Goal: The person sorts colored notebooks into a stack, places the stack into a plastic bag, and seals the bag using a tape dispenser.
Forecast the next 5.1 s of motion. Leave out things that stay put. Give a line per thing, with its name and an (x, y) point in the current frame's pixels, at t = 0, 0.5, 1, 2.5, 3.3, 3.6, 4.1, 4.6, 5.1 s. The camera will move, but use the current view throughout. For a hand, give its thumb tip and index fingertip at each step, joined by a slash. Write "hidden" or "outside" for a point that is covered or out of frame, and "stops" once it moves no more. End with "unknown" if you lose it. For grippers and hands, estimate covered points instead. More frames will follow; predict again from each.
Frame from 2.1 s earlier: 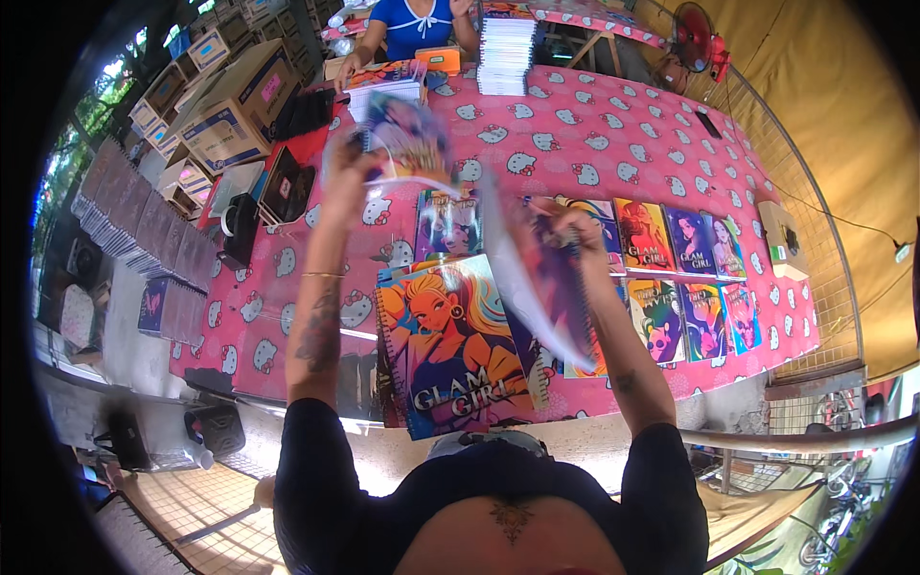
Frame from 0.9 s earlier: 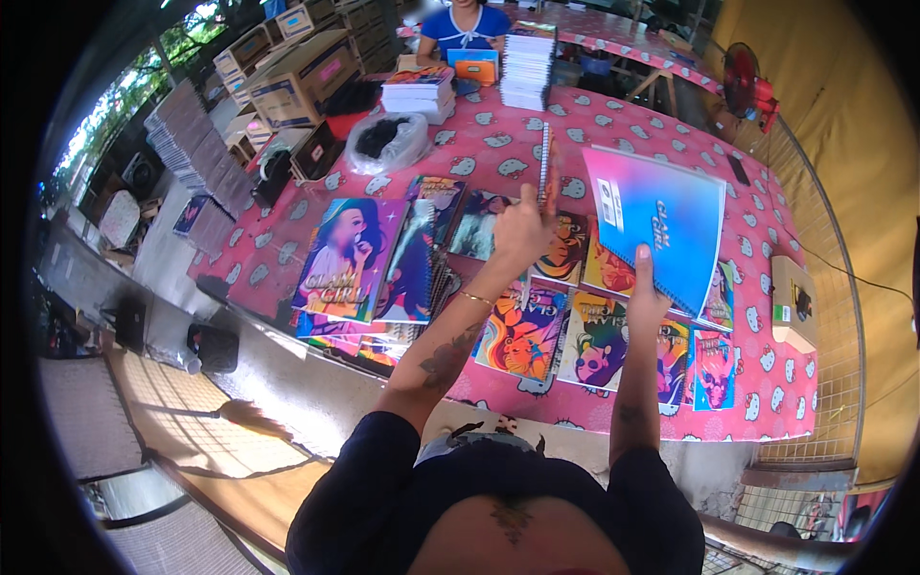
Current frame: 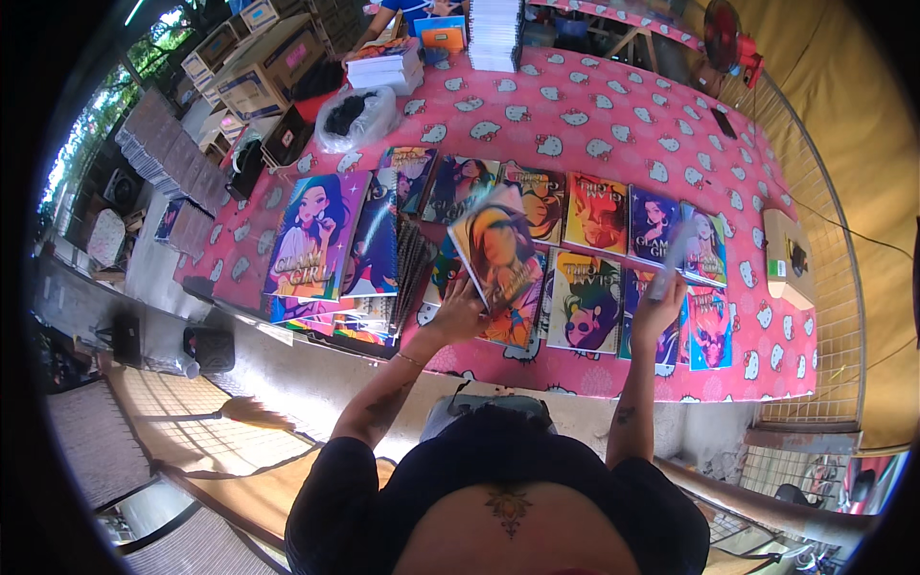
red and yellow notebook: (673, 252) (631, 274) (631, 274) (631, 274) (628, 266) (427, 144) (397, 230) (360, 263) hidden
notebook with orange headband girl: (496, 247) (474, 245) (512, 284) (496, 147) (471, 161) stops
dark teal Glam Girl notebook: (448, 273) (464, 271) (490, 295) (529, 356) (217, 155) (164, 143) (344, 219) (336, 240) (329, 235)
left hand: (491, 322)/(495, 293) (511, 294)/(503, 281) (510, 287)/(499, 273) (520, 359)/(519, 336) (183, 216)/(175, 187) (159, 189)/(158, 176) (289, 214)/(280, 183) (307, 216)/(304, 183) (274, 207)/(317, 210)
right hand: (655, 279)/(668, 265) (526, 278)/(513, 259) (532, 278)/(527, 259) (522, 176)/(520, 159) (625, 247)/(624, 229) (445, 149)/(441, 141) (416, 216)/(452, 195) (359, 218)/(385, 181) (397, 210)/(400, 204)

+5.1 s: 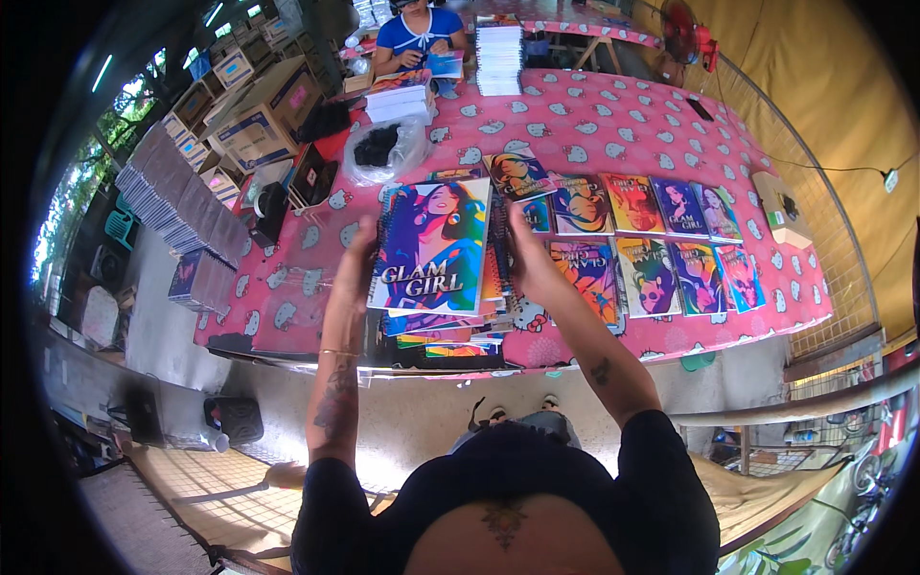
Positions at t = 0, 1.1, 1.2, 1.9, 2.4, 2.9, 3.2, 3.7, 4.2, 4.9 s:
dark teal Glam Girl notebook: (430, 246) (374, 259) (374, 259) hidden hidden hidden hidden hidden hidden hidden
navy Glam Girl notebook: (680, 207) (628, 205) (623, 212) (504, 170) (469, 217) (469, 217) (469, 217) hidden hidden hidden
pastel green and purple notebook: (720, 211) (720, 211) (721, 208) (669, 128) hidden hidden hidden hidden hidden hidden
purple and yellow notebook: (699, 277) (699, 277) (699, 277) (699, 277) (699, 277) (691, 272) (704, 271) (400, 241) (400, 238) hidden
pink and blue notebook: (740, 276) (740, 276) (740, 276) (740, 276) (740, 276) (726, 282) (757, 225) (479, 231) (479, 231) hidden
orange notebook with blonde girl: (585, 280) (585, 280) (585, 280) (585, 280) (585, 280) (585, 280) (585, 280) (585, 280) (579, 281) (378, 197)
notebook with green-haired girl: (648, 276) (648, 276) (648, 276) (648, 276) (648, 276) (648, 276) (648, 276) (648, 276) (641, 277) (472, 224)
left hand: (368, 221)/(399, 228) (625, 219)/(607, 192) (611, 225)/(589, 201) (449, 193)/(389, 146) (470, 192)/(432, 152) (698, 309)/(715, 293) (667, 234)/(668, 225) (439, 178)/(424, 161) (582, 330)/(601, 304) (367, 119)/(366, 112)
right hand: (518, 206)/(490, 211) (648, 212)/(655, 206) (680, 214)/(689, 212) (660, 164)/(654, 158) (614, 240)/(611, 220) (741, 292)/(754, 275) (772, 236)/(778, 219) (502, 230)/(505, 188) (665, 316)/(659, 297) (499, 291)/(488, 267)

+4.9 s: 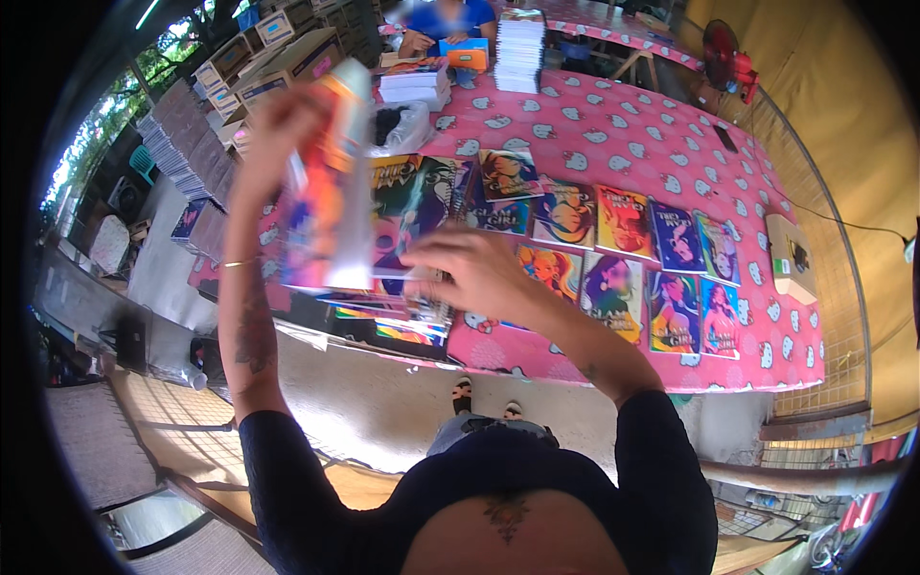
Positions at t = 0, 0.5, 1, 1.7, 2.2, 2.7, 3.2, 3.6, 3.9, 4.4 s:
notebook with orange headband girl: (509, 174) (508, 175) (481, 72) (434, 209) (434, 209) (434, 209) hidden hidden hidden hidden
orange notebook with blonde girl: (328, 180) (383, 238) (383, 238) hidden hidden hidden hidden hidden hidden hidden
notebook with green-haired girl: (410, 216) (442, 212) (442, 212) hidden hidden hidden hidden hidden hidden hidden
purple notebook with teal-haired girl: (451, 182) (451, 182) (385, 135) (363, 214) (363, 214) (363, 214) hidden hidden hidden hidden
notebook with orange headband girl: (565, 213) (565, 213) (565, 213) (565, 213) (555, 218) (588, 45) (351, 224) (369, 219) (364, 210) (364, 210)
red and yellow notebook: (624, 221) (624, 221) (624, 221) (624, 221) (615, 228) (624, 110) (419, 209) hidden hidden hidden
navy Glam Girl notebook: (677, 236) (677, 236) (677, 236) (677, 236) (677, 236) (677, 236) (677, 236) (677, 236) (677, 236) (638, 240)
left hand: (316, 111)/(323, 103) (370, 255)/(368, 246) (361, 131)/(361, 120) (339, 152)/(337, 109) (538, 232)/(516, 227) (497, 51)/(490, 25) (388, 156)/(388, 114) (353, 180)/(349, 165) (243, 177)/(253, 139) (633, 256)/(637, 232)
right hand: (417, 284)/(410, 259) (486, 207)/(500, 193) (536, 121)/(535, 104) (556, 179)/(551, 151) (622, 239)/(644, 219) (642, 141)/(659, 106) (438, 207)/(452, 157) (412, 176)/(450, 153) (516, 195)/(543, 172) (647, 259)/(647, 255)

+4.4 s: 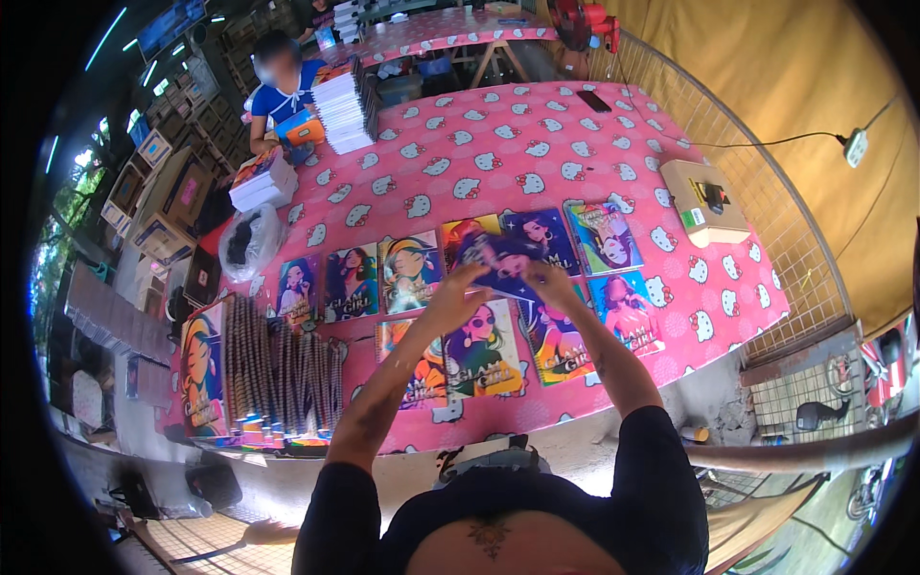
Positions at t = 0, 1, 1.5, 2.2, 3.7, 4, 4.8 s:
navy Glam Girl notebook: (500, 266) (100, 351) (201, 372) stops
pastel green and purple notebook: (602, 234) (230, 250) hidden hidden hidden hidden hidden
pink and blue notebook: (627, 313) (627, 313) (627, 313) (641, 334) hidden hidden hidden
notebook with green-haired girl: (483, 349) (483, 349) (483, 349) (483, 349) (583, 343) hidden hidden
orange notebook with blonde girl: (413, 359) (413, 359) (413, 359) (413, 359) (563, 286) (577, 331) hidden
dark teal Glam Girl notebook: (351, 282) (351, 282) (351, 282) (351, 282) (351, 282) (351, 282) (571, 321)
left hand: (486, 295)/(485, 267) (110, 388)/(99, 364) (282, 418)/(258, 389) (560, 334)/(557, 300) (537, 316)/(524, 299) (506, 307)/(493, 297) (339, 266)/(329, 274)
right hand: (522, 279)/(525, 271) (290, 271)/(289, 200) (483, 312)/(497, 281) (645, 352)/(656, 335) (606, 336)/(623, 333) (630, 340)/(627, 337) (588, 331)/(594, 313)

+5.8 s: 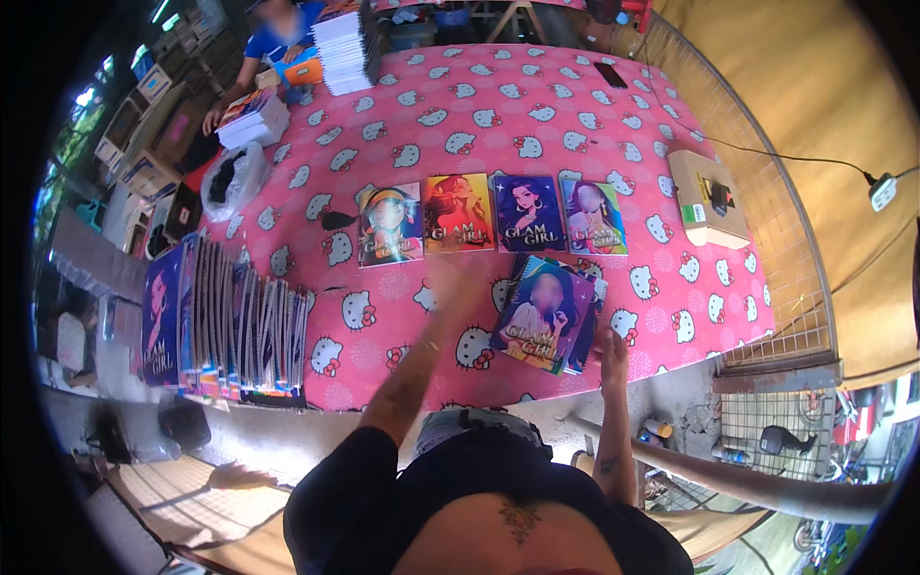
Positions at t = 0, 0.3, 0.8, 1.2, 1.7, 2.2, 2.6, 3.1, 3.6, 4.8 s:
notebook with orange headband girl: (390, 224) (381, 194) (548, 319) (580, 329) (580, 329) hidden hidden hidden hidden hidden
red and yellow notebook: (459, 213) (459, 213) (439, 215) (529, 299) (514, 310) hidden hidden hidden hidden hidden
navy Glam Girl notebook: (528, 213) (528, 213) (528, 213) (528, 213) (502, 207) (532, 310) (512, 369) (280, 475) (177, 443) hidden
bundle of spiral notebooks: hidden hidden hidden hidden hidden (536, 317) (488, 374) (285, 485) (187, 456) (125, 350)
left hand: (468, 260)/(439, 245) (391, 233)/(375, 228) (421, 231)/(402, 220) (501, 318)/(506, 284) (477, 216)/(472, 209) (502, 308)/(491, 282) (439, 404)/(427, 362) (283, 505)/(251, 475) (198, 469)/(167, 465) (136, 361)/(128, 343)
right hand: (608, 332)/(604, 329) (577, 310)/(592, 282) (569, 316)/(597, 309) (560, 229)/(575, 208) (618, 228)/(616, 210) (588, 296)/(592, 294) (534, 348)/(519, 333) (294, 445)/(295, 449) (199, 425)/(200, 439) (134, 356)/(134, 321)

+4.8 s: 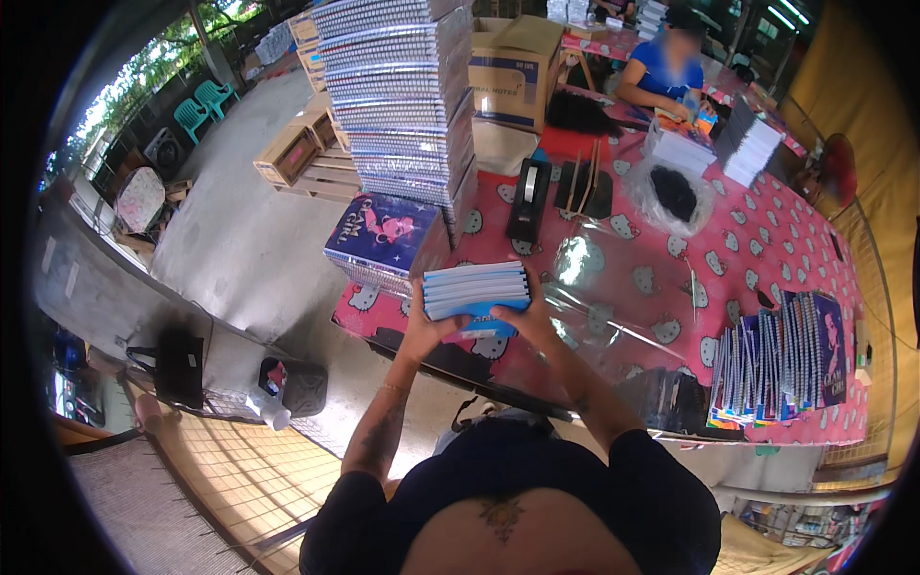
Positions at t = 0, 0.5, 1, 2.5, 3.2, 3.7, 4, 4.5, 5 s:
bundle of spiral notebooks: (476, 295) (493, 286) (507, 297) (626, 322) stops
clear plastic bag: (618, 309) (618, 309) (618, 309) (618, 309) (613, 329) (615, 329) (629, 324) (617, 305) (621, 308)
left hand: (465, 318)/(441, 277) (493, 300)/(453, 230) (480, 316)/(470, 265) (618, 307)/(595, 303) (536, 378)/(540, 371) (547, 380)/(550, 372) (575, 356)/(577, 338) (574, 285)/(569, 285) (570, 292)/(570, 296)
right hand: (490, 313)/(510, 258) (490, 317)/(509, 264) (527, 317)/(547, 267) (668, 355)/(679, 338) (627, 414)/(625, 405) (629, 408)/(632, 401) (677, 374)/(672, 367) (676, 339)/(670, 341) (676, 340)/(670, 341)

